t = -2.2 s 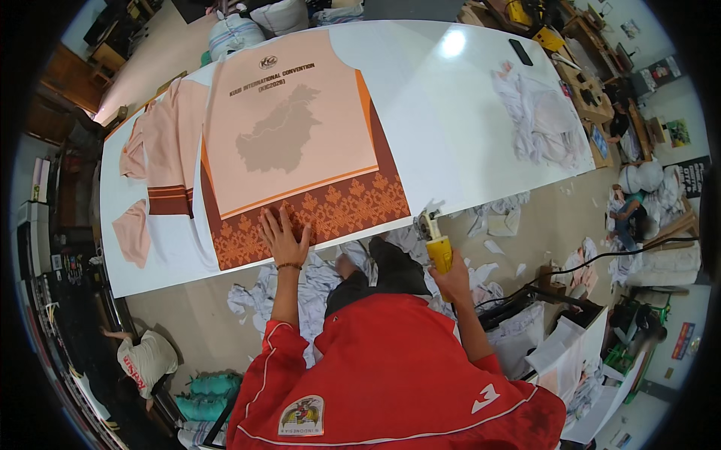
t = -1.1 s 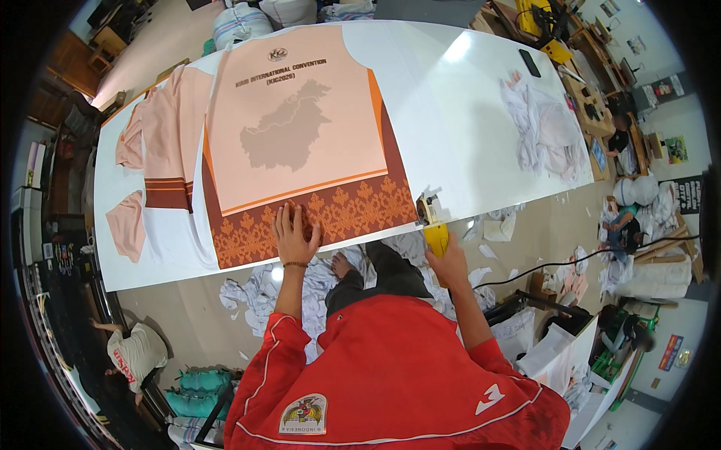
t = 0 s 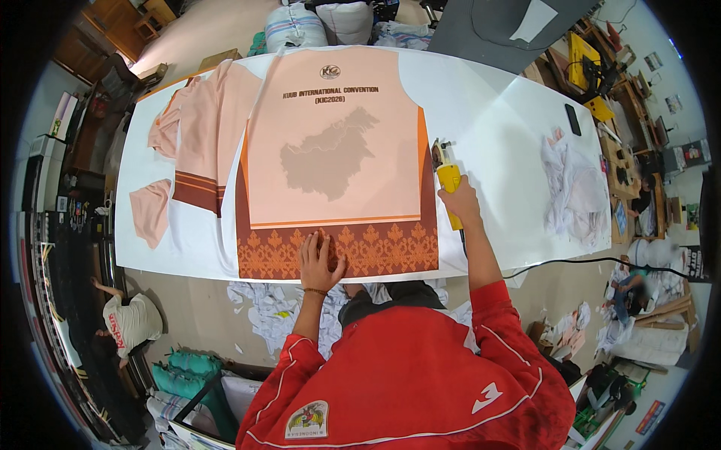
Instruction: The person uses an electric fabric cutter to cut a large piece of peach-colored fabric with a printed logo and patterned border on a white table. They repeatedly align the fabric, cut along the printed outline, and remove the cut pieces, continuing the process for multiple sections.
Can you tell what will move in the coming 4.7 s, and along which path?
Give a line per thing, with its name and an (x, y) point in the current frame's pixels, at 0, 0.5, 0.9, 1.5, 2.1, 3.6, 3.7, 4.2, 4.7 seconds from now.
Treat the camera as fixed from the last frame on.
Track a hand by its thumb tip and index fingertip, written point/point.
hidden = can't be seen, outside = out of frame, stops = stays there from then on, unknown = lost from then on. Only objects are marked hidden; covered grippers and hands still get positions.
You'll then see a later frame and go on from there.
yellow electric fabric cutter: (448, 175) (441, 125) (441, 109) (467, 210) (462, 209) (443, 164) (442, 157) (450, 117) (477, 185)
peach shirt panel with logo and map: (332, 163) (332, 159) (331, 157) (338, 191) (332, 196) (336, 195) stops
peach sleeve panel with white margin: (212, 144) (212, 144) (211, 138) (226, 141) (220, 146) stops
left hand: (341, 257)/(328, 235) (342, 260)/(326, 239) (337, 259)/(330, 248) (307, 244)/(291, 223) (330, 234)/(297, 200) (312, 250)/(292, 232) (312, 251)/(292, 233) (311, 251)/(289, 234) (365, 223)/(360, 205)
right hand: (440, 194)/(460, 181) (434, 140)/(452, 132) (436, 124)/(451, 118) (458, 225)/(473, 218) (462, 229)/(474, 208) (433, 178)/(453, 174) (432, 170)/(452, 168) (438, 124)/(458, 127) (467, 192)/(476, 192)

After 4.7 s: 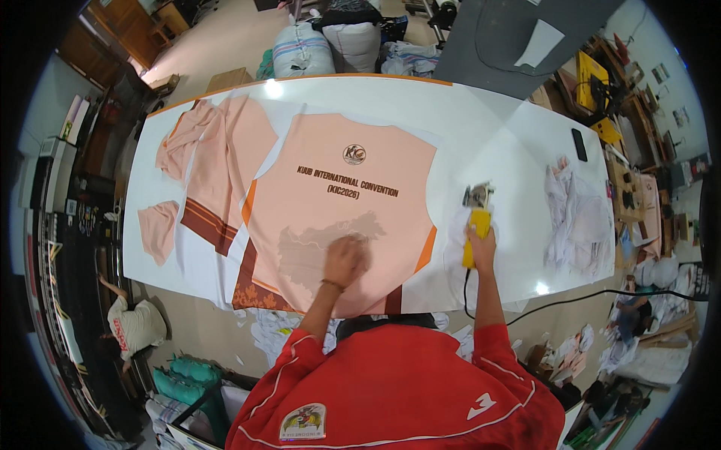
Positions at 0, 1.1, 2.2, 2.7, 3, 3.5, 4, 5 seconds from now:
yellow electric fabric cutter: (479, 222) (481, 262) (441, 197) (451, 199) (442, 196) (418, 186) (397, 174) (365, 146)
peach shirt panel with logo and map: (338, 227) (342, 257) (338, 251) stops
peach sleeve panel with white margin: (229, 171) (245, 165) stops
left hand: (365, 259)/(361, 241) (340, 281)/(340, 274) (307, 336)/(303, 334) (315, 356)/(311, 355) (312, 350)/(308, 349) (315, 352)/(312, 351) (313, 343)/(309, 342) (315, 345)/(313, 345)
right hand: (469, 229)/(478, 228) (479, 279)/(490, 258) (449, 217)/(454, 195) (464, 215)/(459, 190) (455, 213)/(451, 186) (428, 205)/(432, 180) (403, 193)/(416, 172) (383, 163)/(385, 141)

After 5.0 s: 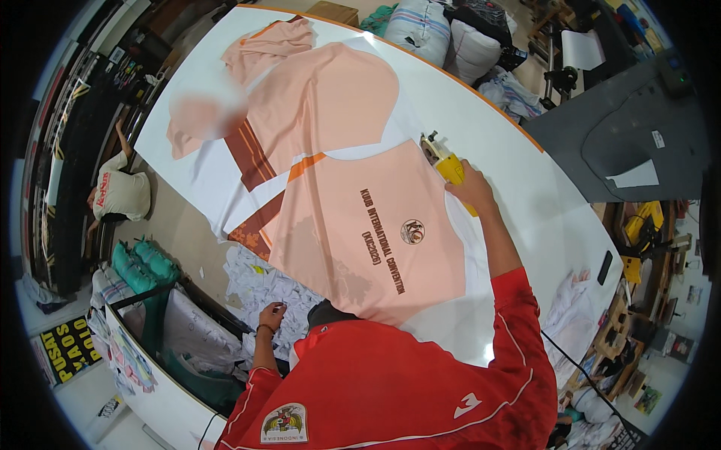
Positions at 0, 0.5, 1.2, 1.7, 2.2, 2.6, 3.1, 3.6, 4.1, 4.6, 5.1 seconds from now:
yellow electric fabric cutter: (448, 168) (447, 158) (546, 266) (545, 281) (545, 281) (545, 281) (545, 281) (545, 281) (545, 281) (545, 281) (544, 265)
peach shirt panel with logo and map: (358, 236) (358, 236) (356, 234) (356, 238) (373, 244) (394, 248) (435, 245) (497, 141) (497, 219) (469, 216) (460, 205)
peach sleeve panel with white margin: (318, 110) (318, 110) (318, 110) (315, 105) (324, 124) (336, 133) (309, 123) (339, 42) (345, 105) (353, 116) (345, 111)
left hand: (285, 306)/(282, 304) (261, 272)/(268, 272) (252, 239)/(264, 249) (246, 250)/(249, 247) (300, 252)/(318, 246) (346, 242)/(354, 232) (215, 93)/(231, 80) outside (216, 147)/(229, 138) (251, 172)/(245, 165) (257, 206)/(235, 196)
right hand: (447, 186)/(460, 166) (447, 177)/(456, 163) (536, 265)/(534, 267) (469, 258)/(472, 246) (432, 280)/(426, 278) (386, 281)/(390, 265) (511, 316)/(517, 282) (631, 200)/(631, 189) (540, 316)/(543, 320) (481, 304)/(485, 305) (534, 270)/(542, 278)

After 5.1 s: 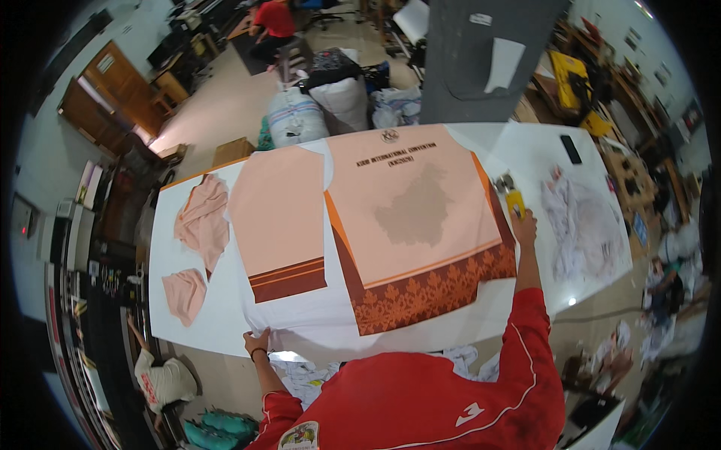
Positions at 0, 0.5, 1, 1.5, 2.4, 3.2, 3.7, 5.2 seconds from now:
yellow electric fabric cutter: (514, 201) (525, 214) (474, 283) (481, 317) (400, 388) (395, 386) (390, 374) (361, 251)
peach shirt panel with logo and map: (417, 219) (419, 224) (417, 220) (427, 226) stops
peach sleeve panel with white margin: (282, 219) (280, 227) (280, 223) (297, 241) (304, 248) stops
left hand: (269, 328)/(250, 330) (258, 343)/(257, 345) (273, 345)/(266, 347) (275, 350)/(265, 351) (281, 321)/(259, 304) stops
right hand: (515, 213)/(529, 211) (521, 221)/(523, 224) (468, 290)/(482, 287) (476, 325)/(492, 316) (414, 398)/(430, 380) (410, 389)/(427, 378) (405, 378)/(422, 368) (370, 259)/(389, 249)

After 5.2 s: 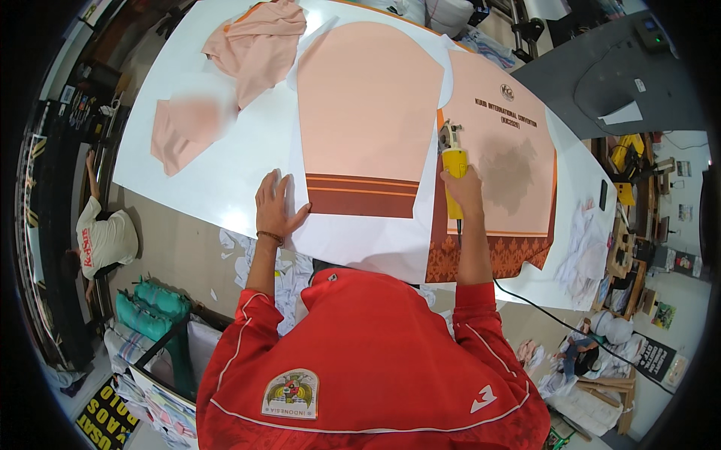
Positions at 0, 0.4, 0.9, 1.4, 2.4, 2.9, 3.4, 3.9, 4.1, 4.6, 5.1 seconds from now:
yellow electric fabric cutter: (454, 163) (454, 136) (453, 126) (468, 184) (506, 263) (469, 264) (440, 261) (435, 228) (437, 223) (444, 216) (453, 194)
peach sleeve panel with white margin: (367, 124) (367, 124) (367, 124) (366, 117) (355, 183) (348, 185) stops
left hand: (307, 206)/(286, 175) (307, 205)/(286, 174) (307, 205)/(287, 176) (343, 222)/(341, 214) (349, 195)/(337, 159) (394, 271)/(400, 257) (340, 212)/(335, 205) (336, 221)/(342, 212) (336, 221)/(340, 214) (337, 221)/(339, 215) (333, 220)/(333, 209)
right hand: (443, 173)/(458, 173) (444, 145)/(459, 146) (443, 135)/(456, 138) (459, 192)/(460, 188) (497, 264)/(500, 265) (458, 273)/(465, 270) (428, 274)/(444, 273) (423, 240)/(442, 240) (423, 235)/(443, 235) (432, 228)/(450, 227) (445, 206)/(461, 201)

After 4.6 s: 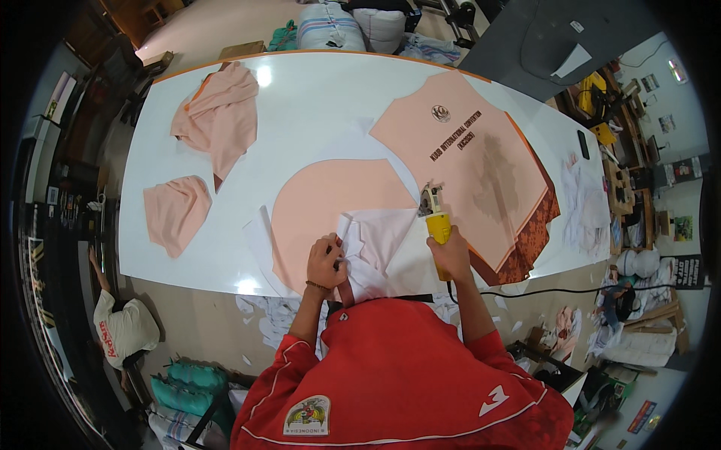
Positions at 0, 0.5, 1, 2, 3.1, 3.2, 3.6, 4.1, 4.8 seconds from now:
yellow electric fabric cutter: (438, 225) (440, 202) (428, 171) (444, 162) (520, 243) (514, 236) (496, 225) (508, 211) (532, 199)
peach shirt panel with logo and map: (475, 171) (475, 171) (475, 171) (475, 171) (264, 84) (228, 90) (199, 113) (213, 126) (213, 126)
peach sleeve panel with white margin: (338, 223) (338, 221) (337, 218) (343, 210) (330, 244) (330, 244) (330, 244) (361, 248) (456, 225)
left hand: (341, 261)/(341, 255) (337, 261)/(334, 251) (333, 261)/(327, 248) (349, 245)/(343, 234) (192, 37)/(200, 38) (162, 49)/(168, 51) (128, 90)/(119, 94) (382, 259)/(375, 244) (402, 250)/(395, 239)
right hand: (430, 239)/(447, 233) (435, 215)/(449, 206) (429, 188)/(435, 170) (445, 181)/(447, 169) (514, 245)/(512, 249) (507, 240)/(506, 243) (490, 230)/(490, 234) (507, 212)/(505, 221) (481, 214)/(484, 210)

